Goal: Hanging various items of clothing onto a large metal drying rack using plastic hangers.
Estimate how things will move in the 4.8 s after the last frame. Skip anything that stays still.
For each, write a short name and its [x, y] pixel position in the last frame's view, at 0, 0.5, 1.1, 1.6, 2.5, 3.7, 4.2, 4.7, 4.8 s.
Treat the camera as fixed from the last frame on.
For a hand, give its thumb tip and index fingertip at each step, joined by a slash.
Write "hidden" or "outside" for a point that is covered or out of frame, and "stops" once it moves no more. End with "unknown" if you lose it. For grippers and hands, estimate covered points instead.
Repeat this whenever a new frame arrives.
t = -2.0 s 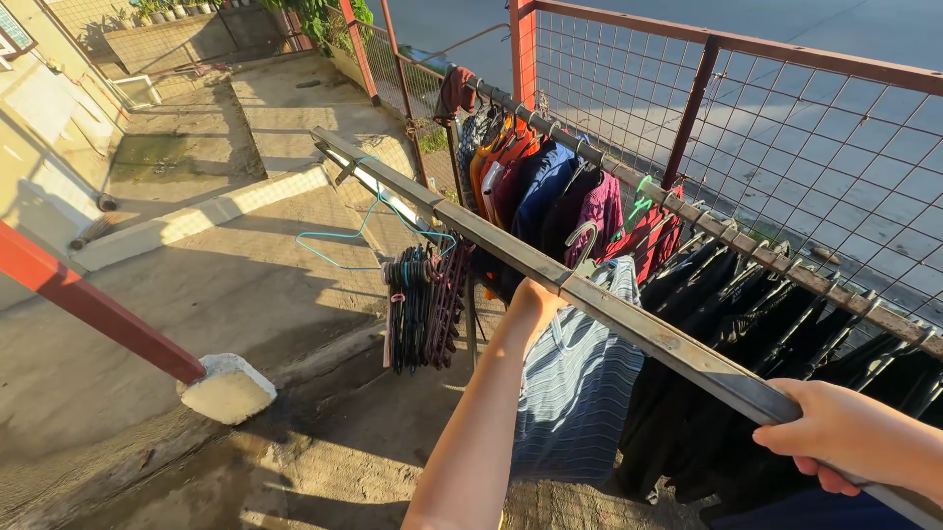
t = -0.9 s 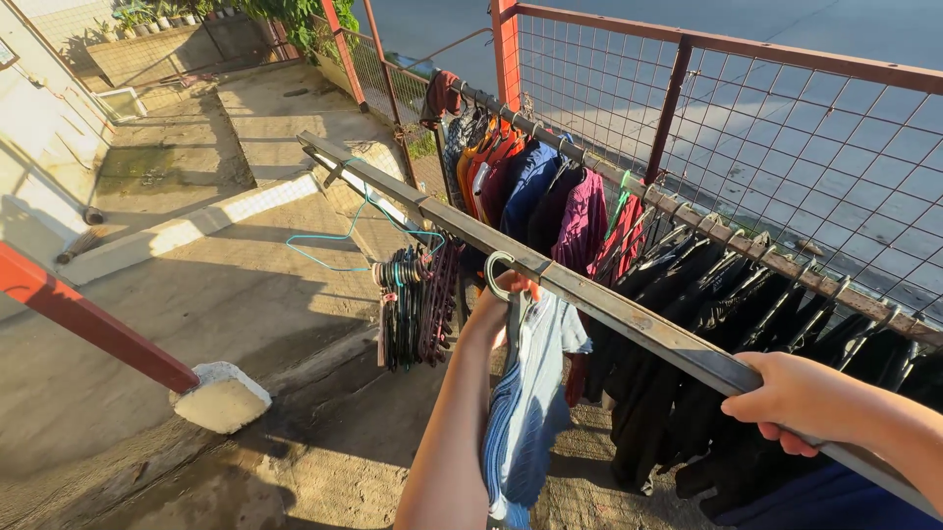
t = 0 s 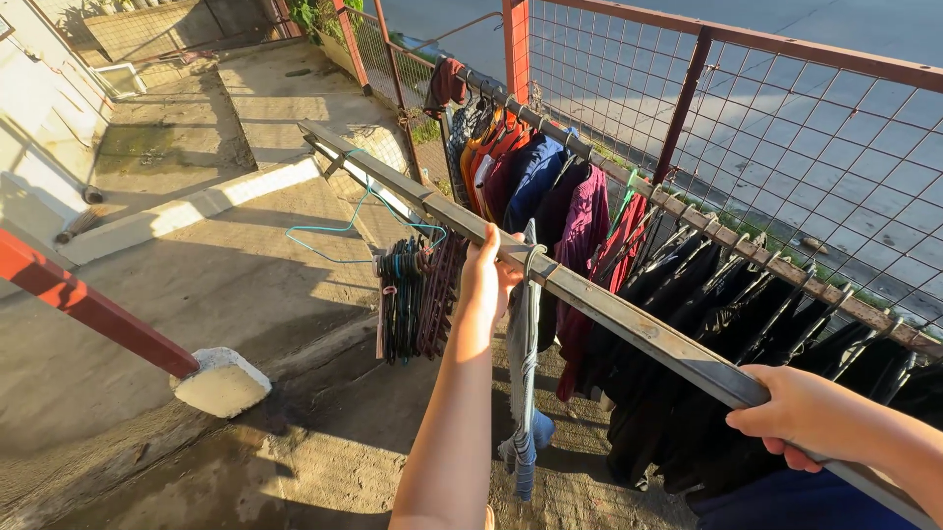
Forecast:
large metal drying rack: [616, 314] [611, 306] [617, 311] [626, 307] [639, 302] [638, 308] [636, 307] [634, 314] [629, 311]
left hand: [480, 230]/[495, 230] [518, 229]/[498, 237] [521, 230]/[503, 236] [527, 228]/[501, 234] [543, 229]/[513, 236] [543, 234]/[518, 239] [542, 231]/[511, 237] stops
right hand: [727, 418]/[733, 409] [735, 415]/[748, 405] [739, 416]/[754, 405] [756, 418]/[765, 405] [787, 420]/[780, 376] [788, 430]/[781, 393] [789, 430]/[778, 395] [781, 431]/[773, 397] [775, 431]/[767, 401]

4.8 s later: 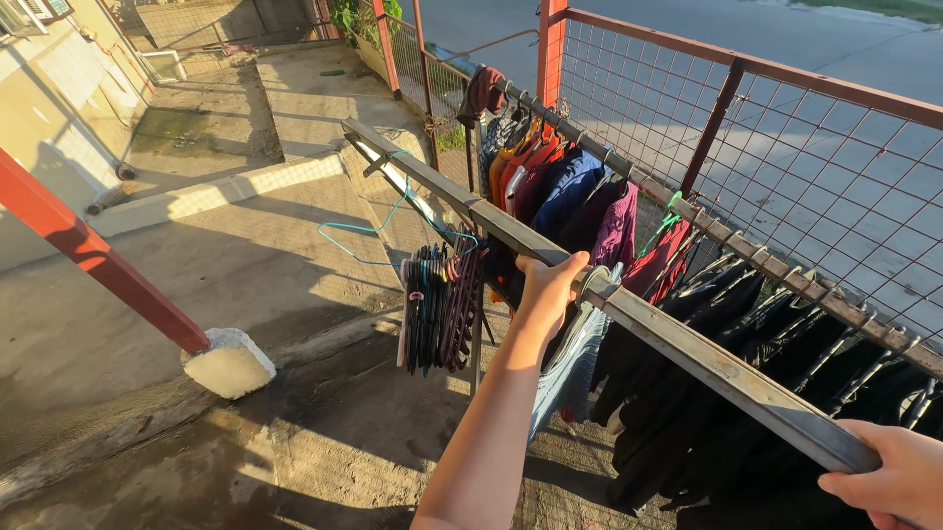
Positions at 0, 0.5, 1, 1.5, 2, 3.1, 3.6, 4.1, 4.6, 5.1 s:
large metal drying rack: [670, 337] [685, 351] [695, 363] [704, 368] [700, 368] [714, 385] [786, 391] [783, 412] [747, 389] [725, 431]
left hand: [583, 252]/[548, 255] [568, 251]/[533, 251] [562, 246]/[522, 248] [561, 247]/[522, 245] [559, 250]/[520, 250] [557, 246]/[530, 232] [592, 228]/[560, 218] [593, 238]/[562, 223] [588, 232]/[557, 227] [583, 248]/[558, 243]
right hand: [825, 480]/[815, 446] [802, 470]/[813, 457] [784, 459]/[794, 459] [786, 452]/[800, 443] [789, 461]/[800, 445] [794, 474]/[803, 450] [888, 501]/[914, 491] [881, 523]/[913, 508] [823, 512]/[836, 496] outside/[833, 516]

